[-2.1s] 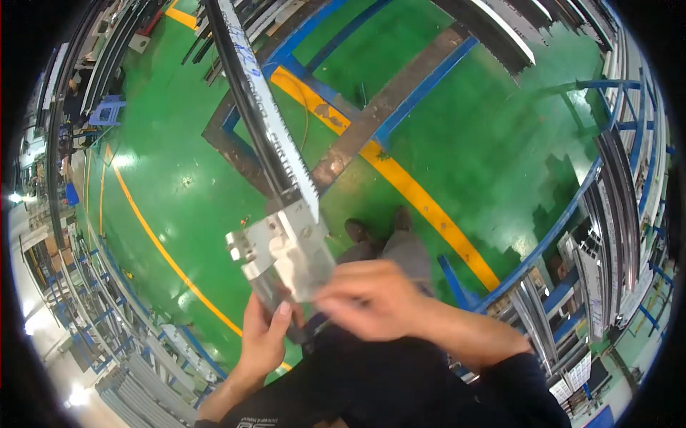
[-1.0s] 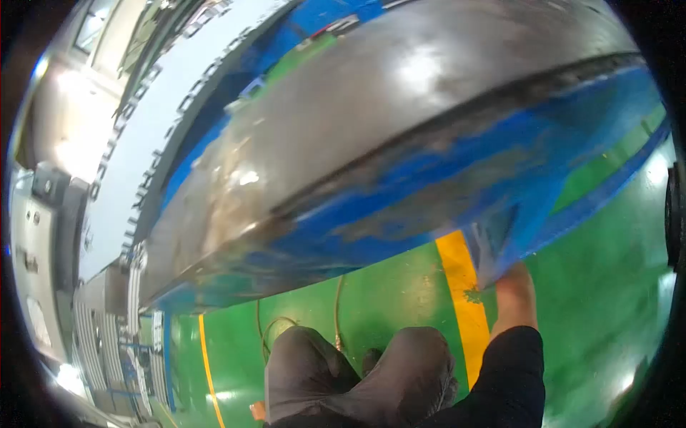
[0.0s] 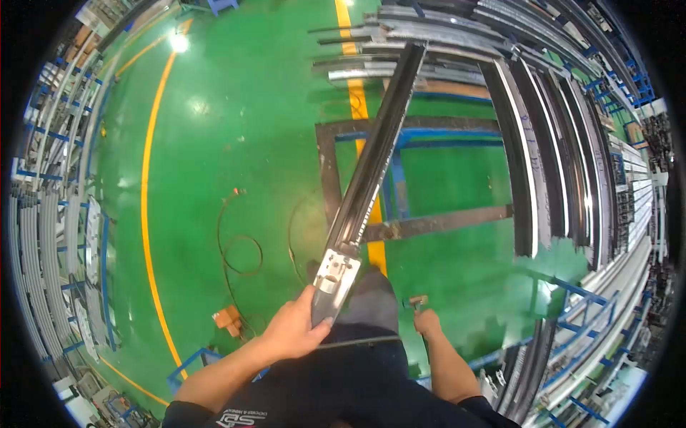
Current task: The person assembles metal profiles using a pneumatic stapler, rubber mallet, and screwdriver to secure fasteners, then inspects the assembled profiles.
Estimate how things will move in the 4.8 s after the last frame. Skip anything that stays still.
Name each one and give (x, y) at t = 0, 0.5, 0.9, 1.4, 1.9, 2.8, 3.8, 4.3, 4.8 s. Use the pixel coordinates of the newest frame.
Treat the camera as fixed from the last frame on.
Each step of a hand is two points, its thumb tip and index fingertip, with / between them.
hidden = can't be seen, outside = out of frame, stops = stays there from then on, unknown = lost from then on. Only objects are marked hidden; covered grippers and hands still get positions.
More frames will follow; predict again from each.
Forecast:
silver pneumatic tool: (336, 280) (334, 293) (336, 299) (333, 304) (337, 295) (345, 289) (382, 285) (413, 296) (404, 303)
black metal profile with white film: (384, 134) (382, 156) (370, 150) (372, 156) (387, 157) (416, 126) (404, 144) (397, 153) (394, 161)
mallet with green handle: (422, 319) (416, 230) (402, 227) (407, 233) (412, 215) (492, 158) (502, 182) stops
left hand: (332, 324)/(318, 297) (331, 336)/(320, 316) (333, 339)/(323, 331) (333, 341)/(324, 336) (340, 332)/(332, 324) (344, 326)/(336, 327) (391, 335)/(385, 309) (410, 165)/(372, 160) (403, 170)/(390, 175)
right hand: (420, 320)/(422, 317) (418, 230)/(407, 223) (389, 258)/(379, 245) (391, 263)/(383, 252) (414, 212)/(397, 214) (489, 157)/(492, 155) (386, 340)/(387, 328) (421, 304)/(423, 310) (393, 328)/(402, 325)

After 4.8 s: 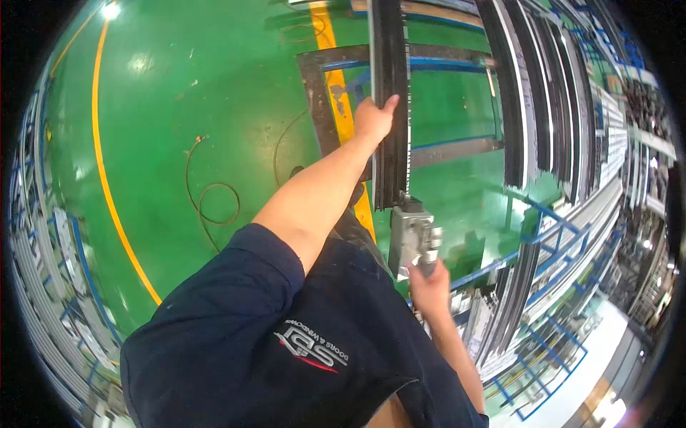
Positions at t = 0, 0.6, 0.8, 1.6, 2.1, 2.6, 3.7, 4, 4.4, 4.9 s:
silver pneumatic tool: (415, 240) (412, 251) (420, 251) (405, 263) (402, 262) (401, 270) (388, 280) (396, 281) (392, 310) (386, 309)
black metal profile with white film: (390, 91) (403, 89) (409, 91) (401, 93) (396, 100) (397, 102) (413, 110) (410, 113) (408, 118) (423, 123)
left hand: (398, 100)/(381, 104) (385, 132)/(393, 111) (390, 135)/(400, 111) (386, 137)/(392, 111) (387, 134)/(394, 110) (390, 138)/(398, 116) (399, 143)/(408, 127) (397, 144)/(408, 129) (398, 143)/(409, 127) (423, 143)/(448, 128)
right hand: (408, 266)/(414, 261) (395, 278)/(404, 283) (408, 277)/(416, 281) (394, 290)/(399, 290) (394, 287)/(403, 289) (392, 297)/(399, 298) (377, 302)/(385, 296) (381, 303)/(386, 299) (378, 326)/(382, 328) (376, 321)/(372, 319)

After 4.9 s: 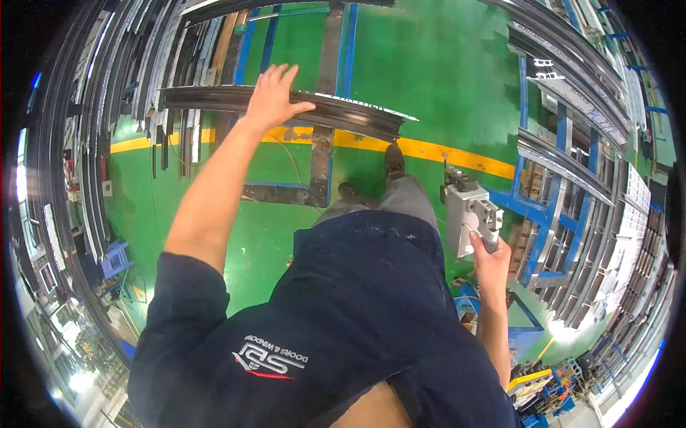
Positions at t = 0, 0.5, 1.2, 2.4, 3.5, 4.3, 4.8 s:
silver pneumatic tool: (471, 214) (452, 247) (453, 266) (489, 293) (482, 241) (456, 138) (454, 125)
right hand: (473, 235)/(473, 234) (447, 255)/(455, 259) (445, 278)/(448, 280) (494, 326)/(491, 333) (489, 279)/(491, 283) (474, 158)/(486, 159) (476, 145)/(491, 147)

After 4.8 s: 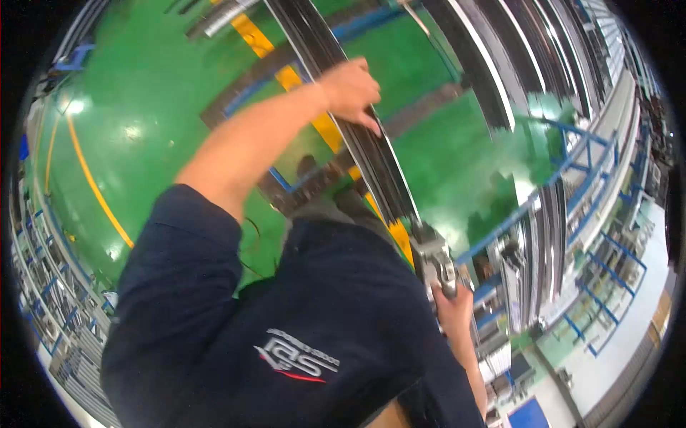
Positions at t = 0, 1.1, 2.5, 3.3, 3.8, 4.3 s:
black metal profile with white film: (343, 96) (356, 122) (354, 114) (355, 114) (353, 112) (355, 107)
right hand: (434, 287)/(440, 294) (439, 284)/(443, 283) (448, 276)/(449, 280) (463, 261)/(453, 284) (458, 263)/(453, 286) (439, 276)/(447, 274)

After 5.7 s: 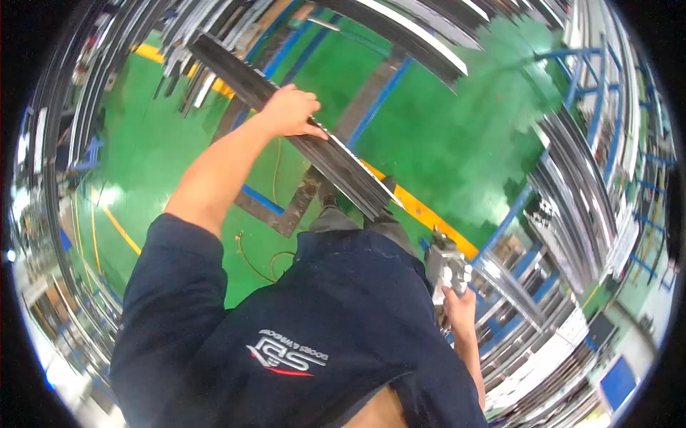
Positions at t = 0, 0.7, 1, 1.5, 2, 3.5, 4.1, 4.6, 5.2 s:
silver pneumatic tool: (447, 265) (434, 262) (444, 268) (431, 285) (422, 291) (428, 296) (420, 261) (426, 240) (423, 232)
black metal profile with white film: (295, 120) (295, 126) (293, 125) (289, 135) (289, 135) (289, 135) (298, 132) (307, 134) (306, 132)
left hand: (321, 138)/(306, 115) (320, 139)/(306, 116) (313, 141)/(310, 113) (397, 263)/(405, 247) (396, 243)/(408, 224) (413, 254)/(399, 244) (332, 145)/(317, 119) stops
right hand: (444, 287)/(446, 291) (435, 293)/(441, 290) (438, 302)/(440, 305) (411, 321)/(422, 315) (403, 332)/(409, 329) (433, 339)/(426, 335) (425, 293)/(435, 294) (434, 268)/(446, 273) (432, 261)/(442, 263)

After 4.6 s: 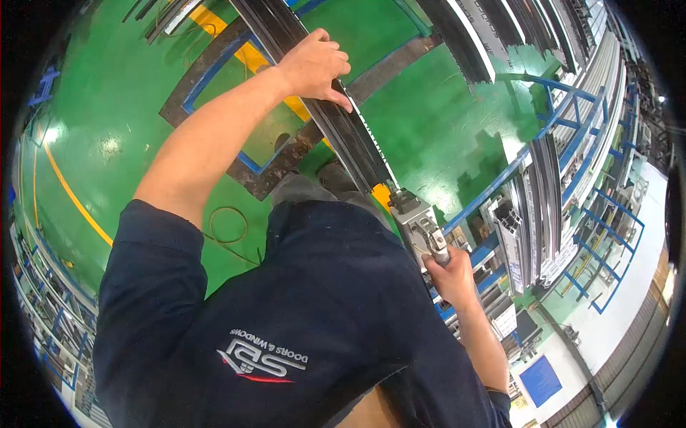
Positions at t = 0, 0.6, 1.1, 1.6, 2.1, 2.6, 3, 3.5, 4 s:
silver pneumatic tool: (419, 227) (420, 219) (425, 216) (433, 215) (431, 216) (429, 213) stops
right hand: (426, 257)/(434, 262) (427, 250)/(433, 253) (439, 245)/(440, 238) (446, 238)/(447, 240) (443, 241)/(449, 245) (442, 242)/(451, 245) (444, 237)/(443, 232) (441, 239)/(444, 238) (434, 235)/(440, 242)

